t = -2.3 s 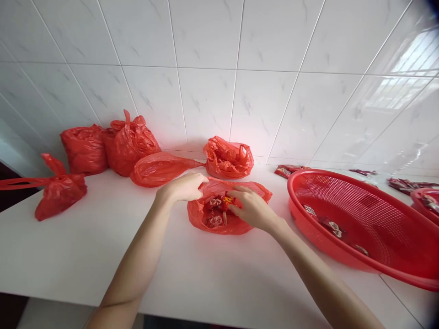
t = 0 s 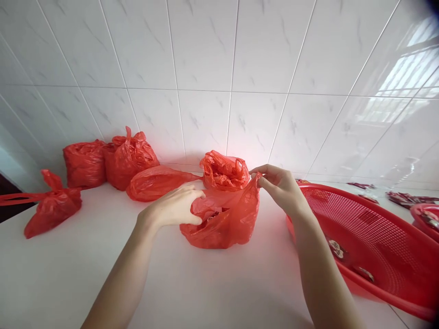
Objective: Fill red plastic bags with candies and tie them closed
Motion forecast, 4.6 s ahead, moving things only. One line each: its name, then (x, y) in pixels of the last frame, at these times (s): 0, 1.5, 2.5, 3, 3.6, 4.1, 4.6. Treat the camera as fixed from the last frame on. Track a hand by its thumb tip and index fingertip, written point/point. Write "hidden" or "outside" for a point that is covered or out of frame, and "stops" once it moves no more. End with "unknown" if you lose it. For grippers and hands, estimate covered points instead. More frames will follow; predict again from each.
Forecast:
red plastic bag: (223, 219) (221, 220) (219, 204) (224, 213) (217, 233) (219, 239) (223, 236)
left hand: (196, 218)/(204, 201) (230, 190)/(225, 171) (188, 161)/(178, 137) (196, 187)/(208, 177) (218, 184)/(220, 187) (225, 195)/(220, 183) (234, 210)/(235, 189)
right hand: (256, 179)/(250, 176) (258, 184)/(254, 168) (247, 169)/(238, 177) (257, 165)/(247, 173) (221, 192)/(216, 196) (219, 194)/(215, 198) (227, 182)/(236, 204)

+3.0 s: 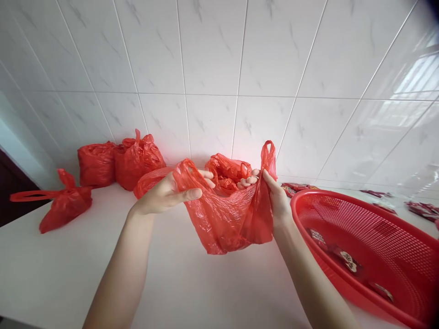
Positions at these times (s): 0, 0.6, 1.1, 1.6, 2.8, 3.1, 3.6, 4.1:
red plastic bag: (230, 218) (222, 237) (224, 244) (228, 241) (222, 230) (222, 227) (225, 231) (225, 226)
left hand: (202, 190)/(214, 180) (224, 187)/(226, 190) (230, 199)/(226, 186) (240, 214)/(241, 193) (221, 186)/(228, 191) (217, 185)/(219, 180) (216, 191)/(216, 187) (221, 181)/(222, 176)
right hand: (264, 169)/(253, 176) (227, 195)/(221, 200) (224, 197)/(221, 201) (233, 185)/(241, 208) (235, 197)/(228, 197) (240, 209)/(236, 211) (262, 245)/(259, 260) (249, 184)/(249, 190)

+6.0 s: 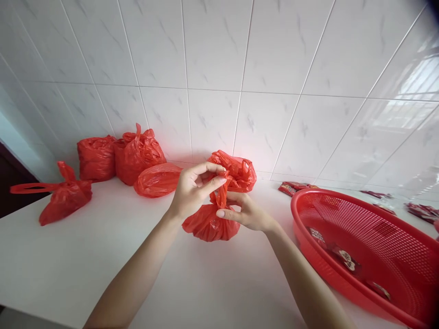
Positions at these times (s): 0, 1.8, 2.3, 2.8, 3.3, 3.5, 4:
red plastic bag: (212, 222) hidden (74, 206) stops
crumpled red plastic bag with loose loops: hidden hidden hidden (229, 166) (234, 153) (239, 145) (253, 167)
right hand: (218, 216)/(223, 215) (339, 191)/(330, 180) unknown

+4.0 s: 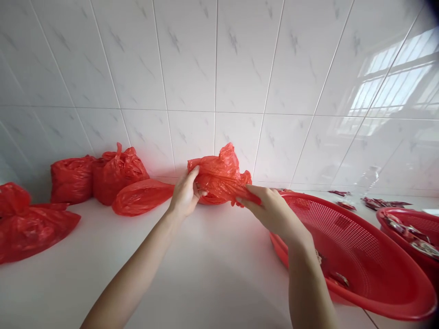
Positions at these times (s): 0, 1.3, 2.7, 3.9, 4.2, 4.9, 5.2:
crumpled red plastic bag with loose loops: (219, 177) (213, 189) (202, 207) (203, 193) (205, 195) (169, 175) (167, 183)
left hand: (201, 167)/(202, 168) (200, 175)/(206, 187) (208, 185)/(210, 185) (210, 196)/(208, 194) (210, 199)/(210, 194) (160, 178)/(156, 177) (197, 175)/(197, 165)
right hand: (242, 198)/(247, 208) (256, 185)/(256, 181) (226, 203)/(227, 190) (224, 206)/(222, 189) (231, 200)/(227, 182) (250, 184)/(250, 173) (248, 185)/(247, 175)

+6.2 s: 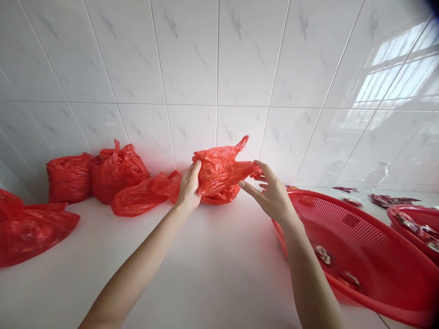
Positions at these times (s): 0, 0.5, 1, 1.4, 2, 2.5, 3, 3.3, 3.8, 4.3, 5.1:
empty red plastic bag: (219, 169) (216, 186) (211, 210) (227, 209) (226, 196) (237, 185) (221, 214) (209, 232) (216, 230) stops
left hand: (202, 159)/(205, 163) (191, 174)/(192, 175) (194, 173)/(197, 171) (220, 199)/(218, 179) (191, 182)/(191, 178) (230, 215)/(227, 183) (199, 201)/(208, 207) (206, 206)/(217, 213) (201, 215)/(208, 214) (215, 237)/(215, 242) (196, 249)/(199, 244)
right hand: (242, 182)/(250, 166) (262, 169)/(257, 179) (239, 194)/(240, 204) (233, 184)/(232, 187) (265, 171)/(262, 175) (263, 172)/(260, 177) (249, 191)/(250, 192) (223, 226)/(219, 237) (227, 242)/(228, 241) (229, 249)/(230, 239) (237, 235)/(232, 228)

